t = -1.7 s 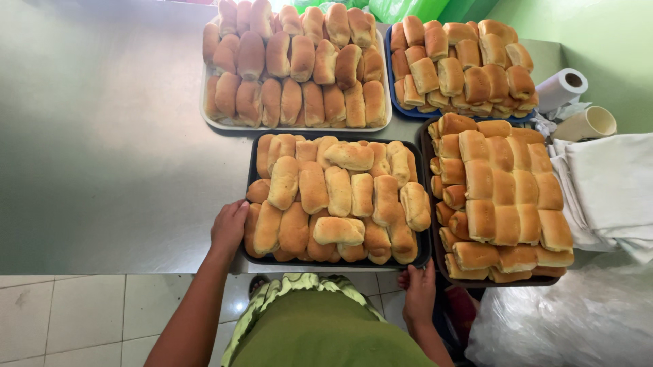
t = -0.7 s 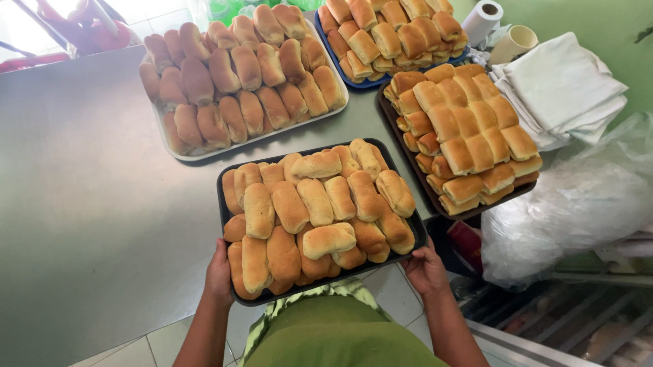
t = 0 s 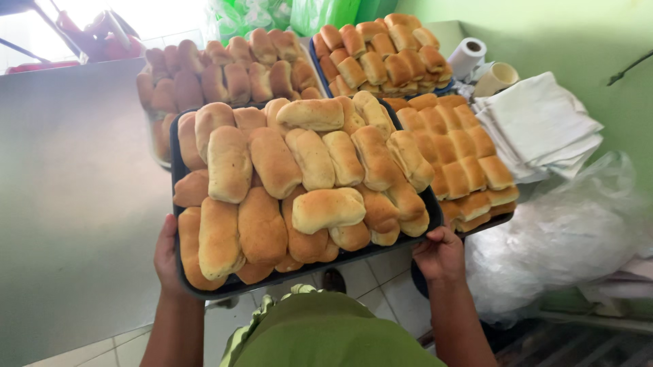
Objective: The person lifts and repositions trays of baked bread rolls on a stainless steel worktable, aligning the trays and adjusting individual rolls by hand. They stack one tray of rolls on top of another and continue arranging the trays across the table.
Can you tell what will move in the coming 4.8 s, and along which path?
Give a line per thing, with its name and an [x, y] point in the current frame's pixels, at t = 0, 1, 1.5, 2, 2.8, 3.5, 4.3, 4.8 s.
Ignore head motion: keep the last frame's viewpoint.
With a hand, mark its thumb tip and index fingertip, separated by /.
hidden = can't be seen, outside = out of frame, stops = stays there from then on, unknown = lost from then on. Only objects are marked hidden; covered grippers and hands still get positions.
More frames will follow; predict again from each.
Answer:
black tray of oblong bread rolls: [300, 194] [426, 104] [426, 72] [420, 69] [430, 67] [450, 72] [416, 74] [412, 77]
left hand: [168, 218]/[204, 200] [324, 119]/[354, 103] [327, 83]/[359, 72] [316, 89]/[349, 81] [310, 87]/[355, 97] [311, 99]/[348, 73] [309, 87]/[346, 89] [321, 89]/[346, 70]
right hand: [431, 235]/[431, 205] [567, 156]/[544, 123] [565, 133]/[544, 107] [555, 128]/[543, 110] [570, 125]/[557, 100] [596, 122]/[577, 83] [545, 131]/[527, 106] [535, 137]/[516, 109]

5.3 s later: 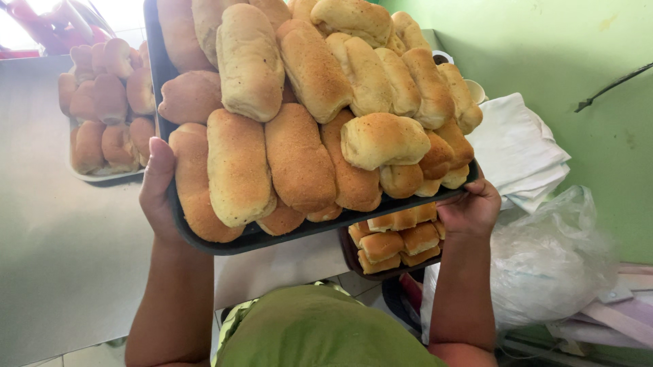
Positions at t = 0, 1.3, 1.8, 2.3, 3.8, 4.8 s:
black tray of oblong bread rolls: [314, 116] [335, 115] [351, 113] [340, 123] [309, 137] [367, 135]
left hand: [148, 140]/[214, 118] [178, 134]/[233, 113] [203, 129]/[257, 110] [186, 142]/[243, 121] [135, 164]/[200, 132] [188, 150]/[258, 135]
right hand: [474, 185]/[457, 147] [486, 184]/[468, 146] [498, 189]/[479, 150] [493, 195]/[474, 153] [472, 200]/[453, 158] [536, 220]/[522, 172]

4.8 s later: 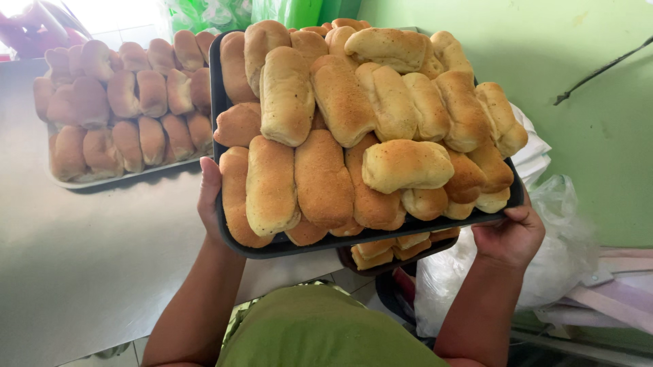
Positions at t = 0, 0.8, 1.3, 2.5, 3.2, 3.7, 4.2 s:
black tray of oblong bread rolls: [362, 139] [331, 134] [337, 129] [330, 131] [331, 127] [357, 123] [360, 121]
left hand: [198, 159]/[262, 143] [173, 164]/[237, 137] [186, 154]/[243, 132] [169, 169]/[232, 139] [177, 156]/[234, 137] [200, 150]/[257, 131] [200, 150]/[260, 128]
right hand: [516, 210]/[502, 167] [486, 189]/[466, 149] [481, 192]/[464, 154] [489, 178]/[472, 134] [482, 184]/[465, 145] [509, 191]/[496, 146] [514, 185]/[500, 140]

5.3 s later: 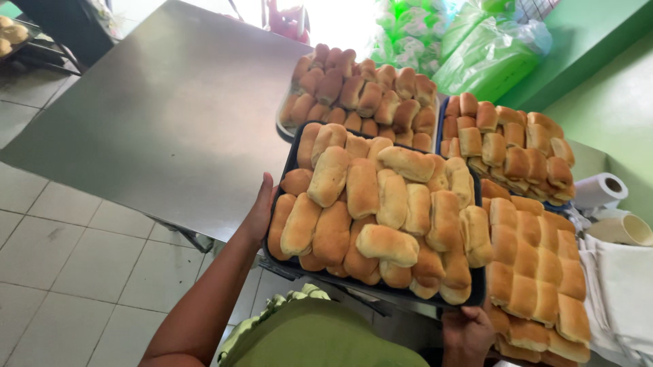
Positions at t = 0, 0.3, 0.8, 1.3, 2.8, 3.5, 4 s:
black tray of oblong bread rolls: [377, 216] [374, 218] [373, 229] [376, 225] [369, 222] [373, 227] [376, 222]
left hand: [264, 171]/[309, 178] [263, 188]/[300, 191] [275, 208]/[298, 218] [300, 204]/[297, 220] [294, 205]/[298, 206] [297, 203]/[295, 200] [229, 189]/[236, 182]
right hand: [469, 311]/[475, 279] [460, 316]/[462, 298] [452, 348]/[469, 316] [469, 342]/[474, 306] [496, 317]/[505, 308] [460, 334]/[474, 328] outside

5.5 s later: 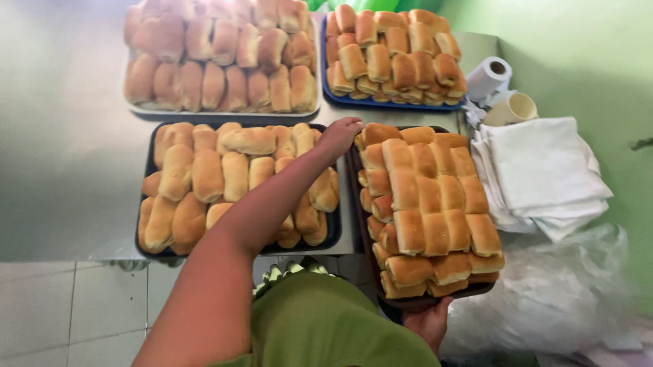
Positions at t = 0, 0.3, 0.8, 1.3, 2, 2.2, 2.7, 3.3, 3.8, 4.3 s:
brown tray of stacked glossy rolls: [426, 212] [424, 235] [425, 239] [436, 184] [435, 82] [436, 73] [436, 75] [442, 72] [437, 68] [427, 66]
left hand: [363, 119]/[366, 120] [385, 130]/[372, 146] [383, 131]/[370, 157] [333, 85]/[351, 107] [284, 33]/[320, 19] [284, 30]/[310, 8] [277, 43]/[311, 25] [272, 45]/[314, 31] [272, 44]/[314, 33] unknown
right hand: [453, 297]/[436, 273] [463, 330]/[445, 300] [488, 331]/[478, 301] [536, 263]/[513, 229] [573, 111]/[509, 91] [579, 106]/[522, 82] [584, 99]/[532, 78] [611, 83]/[533, 70] [601, 81]/[525, 66] [590, 89]/[523, 72]

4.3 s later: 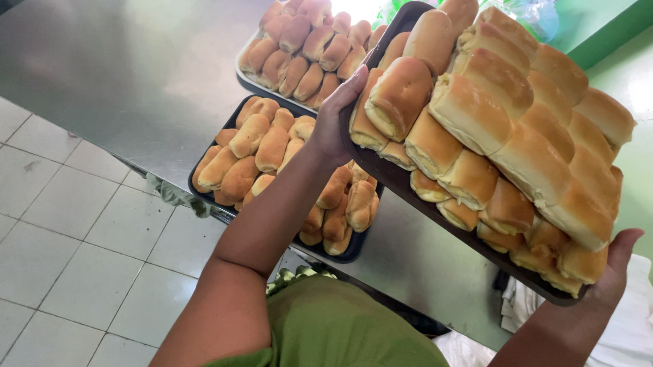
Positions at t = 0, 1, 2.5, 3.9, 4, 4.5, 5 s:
brown tray of stacked glossy rolls: [492, 146] [475, 145] [483, 230] [432, 291] [437, 284] [449, 256] [461, 262]
right hand: outside/[590, 192] [642, 237]/[587, 198] [596, 366]/[573, 314] outside/[422, 356] outside/[421, 344] [432, 341]/[428, 324] [444, 346]/[438, 334]

